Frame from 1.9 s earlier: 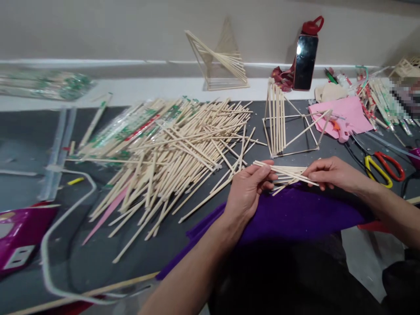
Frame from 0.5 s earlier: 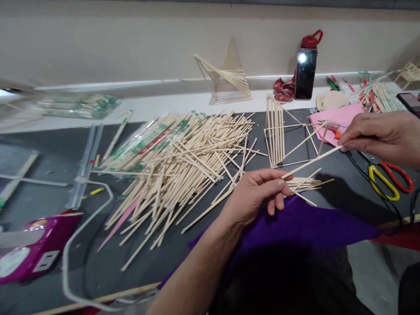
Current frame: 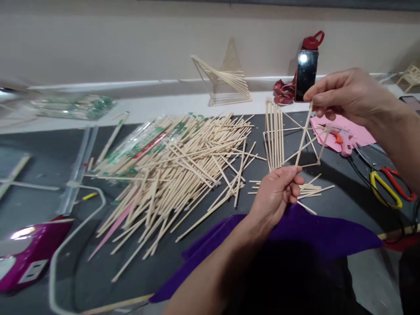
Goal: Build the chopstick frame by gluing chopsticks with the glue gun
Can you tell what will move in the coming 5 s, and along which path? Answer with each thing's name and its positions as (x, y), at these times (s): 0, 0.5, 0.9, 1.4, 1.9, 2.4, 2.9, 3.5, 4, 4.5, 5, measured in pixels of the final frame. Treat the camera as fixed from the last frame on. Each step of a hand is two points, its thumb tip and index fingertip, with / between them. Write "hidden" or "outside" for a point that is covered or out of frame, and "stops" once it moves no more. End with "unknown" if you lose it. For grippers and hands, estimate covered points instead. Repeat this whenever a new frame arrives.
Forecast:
single wooden chopstick: (304, 136) (291, 136) (287, 138) (286, 139) (286, 138) (285, 137) (284, 136) (281, 136) (288, 142) stops
left hand: (297, 168)/(300, 172) (284, 168)/(290, 165) (284, 167)/(291, 164) (283, 165)/(293, 162) (283, 165)/(292, 162) (283, 164)/(292, 162) (283, 164)/(292, 162) (284, 162)/(293, 161) (285, 163)/(292, 163) (291, 160)/(295, 167) (294, 158)/(298, 167)
right hand: (310, 103)/(307, 102) (289, 107)/(295, 106) (285, 114)/(291, 112) (284, 115)/(290, 113) (285, 115)/(288, 111) (286, 113)/(284, 111) (284, 112)/(284, 111) (284, 113)/(285, 111) (287, 123)/(289, 126) (289, 123)/(292, 125) (285, 124)/(289, 125)

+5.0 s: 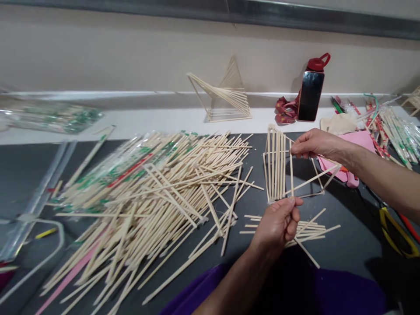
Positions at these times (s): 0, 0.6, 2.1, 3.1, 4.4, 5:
left hand: (298, 195)/(302, 204) (293, 194)/(299, 198) (288, 199)/(299, 198) (284, 196)/(300, 197) stops

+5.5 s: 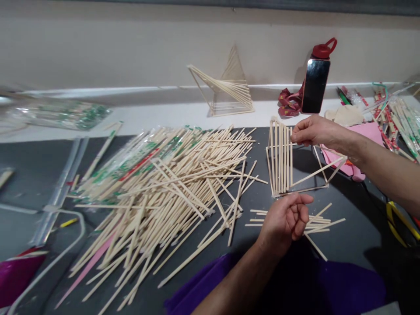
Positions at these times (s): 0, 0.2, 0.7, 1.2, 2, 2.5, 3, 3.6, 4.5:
single wooden chopstick: (291, 157) (300, 142) (322, 272) (334, 287) (323, 254) (322, 255) (323, 252) (323, 253) (302, 235)
pink glue gun: (351, 164) (351, 164) (351, 164) (351, 164) (351, 155) (363, 147) (382, 133) (388, 143) (406, 161)
left hand: (297, 193)/(310, 202) (305, 201)/(313, 212) (334, 275)/(325, 254) (361, 288)/(340, 276) (343, 245)/(330, 240) (342, 244)/(331, 245) (342, 242)/(328, 241) (340, 243)/(330, 242) (315, 223)/(308, 221)
right hand: (289, 140)/(296, 142) (299, 123)/(308, 127) (323, 254)/(330, 256) (415, 225)/(405, 224) (353, 167)/(359, 163) (360, 156)/(370, 151) (371, 152)/(371, 147) (391, 168)/(384, 157) (381, 195)/(378, 172)

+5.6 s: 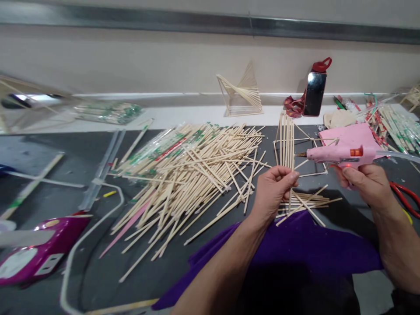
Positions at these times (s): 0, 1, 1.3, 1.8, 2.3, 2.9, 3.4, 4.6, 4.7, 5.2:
right hand: (342, 171)/(344, 186) (340, 170)/(346, 186) (339, 167)/(338, 182) (339, 170)/(336, 179) (340, 171)/(345, 189) (339, 170)/(344, 187) (332, 169)/(339, 186) (338, 169)/(335, 179) (337, 171)/(335, 179) (338, 169)/(343, 186)

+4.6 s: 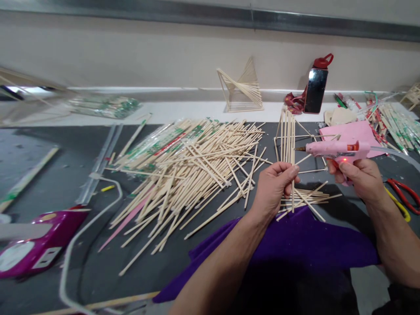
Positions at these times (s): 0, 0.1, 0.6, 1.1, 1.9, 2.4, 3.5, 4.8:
pink glue gun: (343, 151) (343, 151) (343, 151) (344, 150) (341, 151) (349, 144) (344, 150) (341, 149)
right hand: (339, 164)/(335, 175) (337, 166)/(336, 175) (339, 164)/(344, 182) (340, 163)/(341, 179) (337, 164)/(331, 175) (350, 154)/(337, 159) (341, 159)/(339, 173) (338, 160)/(337, 177)

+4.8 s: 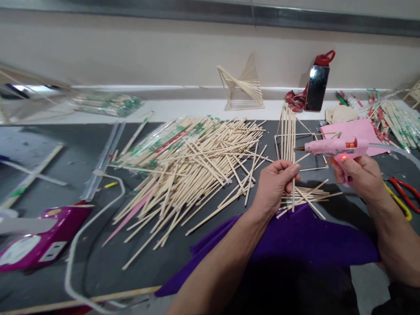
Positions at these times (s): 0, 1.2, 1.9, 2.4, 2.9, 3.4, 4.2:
right hand: (339, 158)/(338, 175) (339, 157)/(337, 173) (340, 170)/(329, 160) (337, 170)/(329, 166) (338, 160)/(332, 170) (337, 162)/(336, 174) (337, 162)/(341, 179)

